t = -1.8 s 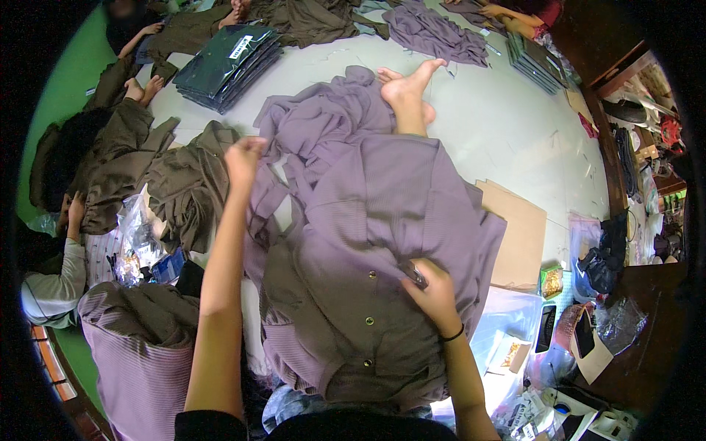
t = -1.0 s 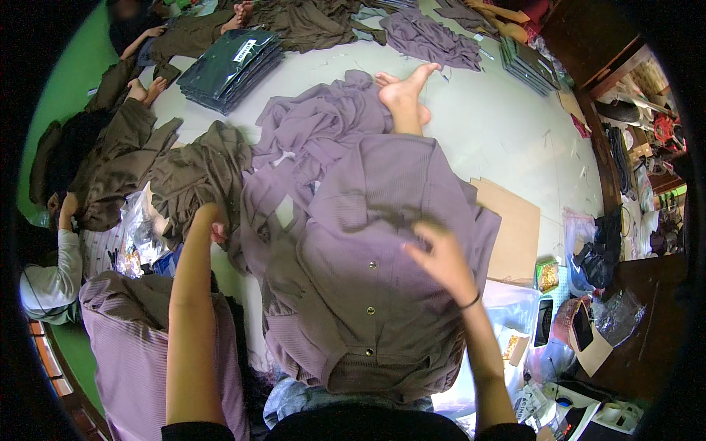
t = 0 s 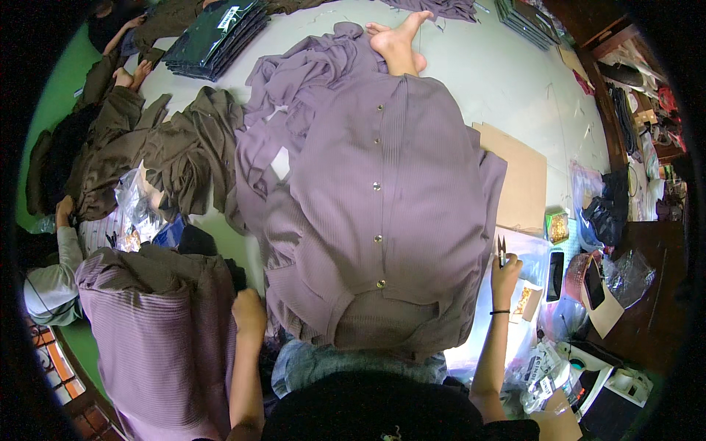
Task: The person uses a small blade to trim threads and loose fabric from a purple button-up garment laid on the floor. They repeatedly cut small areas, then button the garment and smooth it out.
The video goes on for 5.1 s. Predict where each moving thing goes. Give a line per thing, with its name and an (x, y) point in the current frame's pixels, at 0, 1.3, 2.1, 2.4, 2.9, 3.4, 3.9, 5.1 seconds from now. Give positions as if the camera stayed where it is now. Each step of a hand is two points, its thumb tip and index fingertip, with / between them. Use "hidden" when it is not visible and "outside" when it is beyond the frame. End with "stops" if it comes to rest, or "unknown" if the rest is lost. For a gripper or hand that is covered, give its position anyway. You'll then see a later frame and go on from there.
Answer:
purple button-up cardigan: (378, 198) (379, 209) stops
small black thread snips: (502, 251) (493, 266) stops
left hand: (259, 296)/(256, 297) (365, 306)/(370, 295) (370, 317)/(383, 306) (373, 315)/(384, 304) (373, 306)/(385, 294) (377, 290)/(380, 280) (373, 292)/(374, 281) (373, 298)/(374, 283)
right hand: (496, 256)/(508, 255) (392, 293)/(393, 282) (388, 308)/(389, 295) (388, 311)/(392, 298) (388, 303)/(395, 288) (388, 294)/(393, 285) (390, 297)/(393, 287) (398, 300)/(396, 290)

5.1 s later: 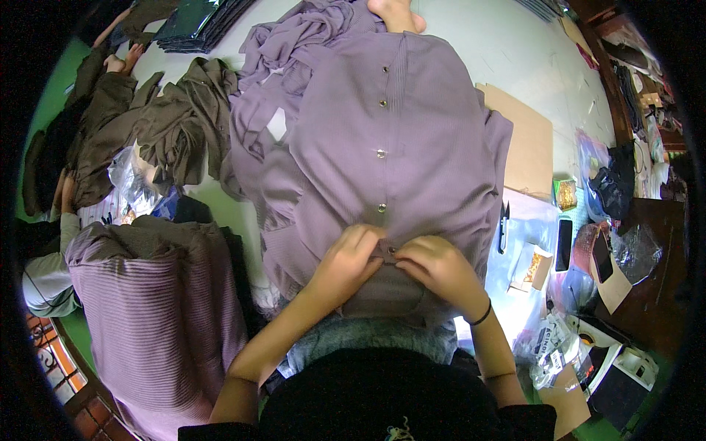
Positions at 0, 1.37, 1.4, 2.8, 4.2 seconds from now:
left hand: (377, 260)/(379, 242) (380, 215)/(376, 207) (381, 215)/(377, 208) (382, 213)/(385, 205) (380, 205)/(377, 204)
right hand: (405, 261)/(402, 249) (395, 218)/(404, 208) (396, 218)/(404, 208) (394, 218)/(395, 209) (390, 214)/(393, 213)

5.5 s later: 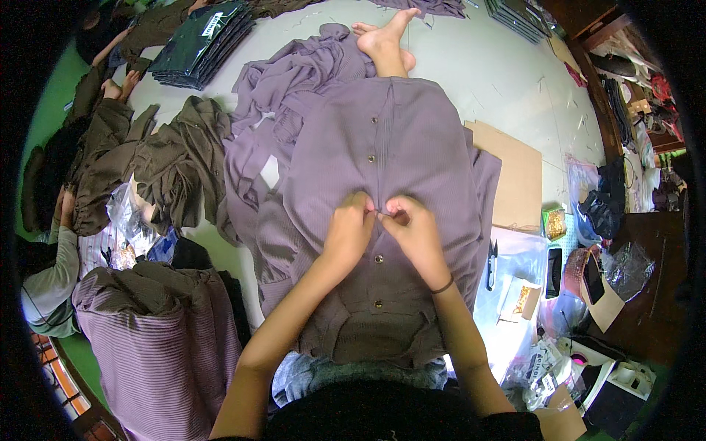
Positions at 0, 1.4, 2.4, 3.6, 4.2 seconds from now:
left hand: (370, 213)/(367, 205) (371, 209)/(372, 205) (375, 235)/(372, 228) (377, 192)/(378, 187) (374, 187)/(375, 187)
right hand: (385, 216)/(390, 209) (376, 219)/(385, 216) (382, 197)/(398, 186) (387, 196)/(389, 194) (382, 194)/(384, 193)

